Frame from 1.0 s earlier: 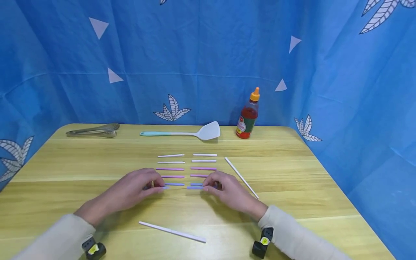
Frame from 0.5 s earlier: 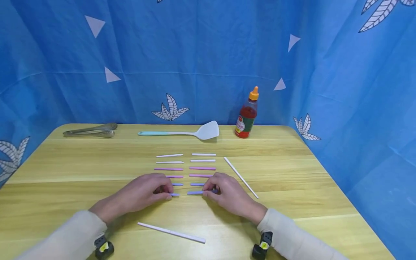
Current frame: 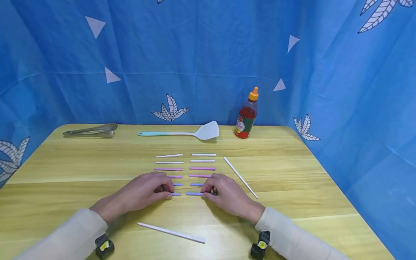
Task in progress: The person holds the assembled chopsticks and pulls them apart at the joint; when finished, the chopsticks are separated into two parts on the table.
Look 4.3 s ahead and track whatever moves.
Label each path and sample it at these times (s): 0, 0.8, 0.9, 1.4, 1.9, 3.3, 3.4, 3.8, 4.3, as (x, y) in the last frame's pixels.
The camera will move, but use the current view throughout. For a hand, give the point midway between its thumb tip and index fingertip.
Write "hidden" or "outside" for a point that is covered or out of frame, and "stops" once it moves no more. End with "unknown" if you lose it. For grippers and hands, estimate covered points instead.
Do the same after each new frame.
white chopstick tip half: (155, 227) (156, 229) (157, 228) (164, 209) (165, 208) (145, 196) (143, 195) (160, 203) (162, 203)
white chopstick handle half: (188, 237) (188, 238) (189, 235) (195, 207) (196, 206) (219, 194) (220, 193) (203, 203) (202, 204)
left hand: (174, 193) (166, 229) (165, 229) (171, 210) (172, 209) unknown
right hand: (203, 194) (203, 191) (202, 192) (193, 207) (194, 207) unknown

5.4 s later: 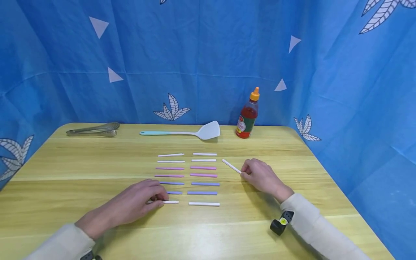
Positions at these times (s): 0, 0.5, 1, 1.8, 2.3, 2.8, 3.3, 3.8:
white chopstick tip half: (253, 184) (251, 175) (228, 197) (170, 207) (168, 203) (167, 199) (158, 198) (150, 198)
white chopstick handle half: (233, 167) (227, 160) (202, 172) (202, 186) (200, 197) (197, 195) (207, 194) (216, 193)
left hand: (168, 201) (168, 201) (168, 202) (179, 203) (176, 203) (180, 199) unknown
right hand: (242, 172) (237, 167) (213, 181) (189, 196) stops

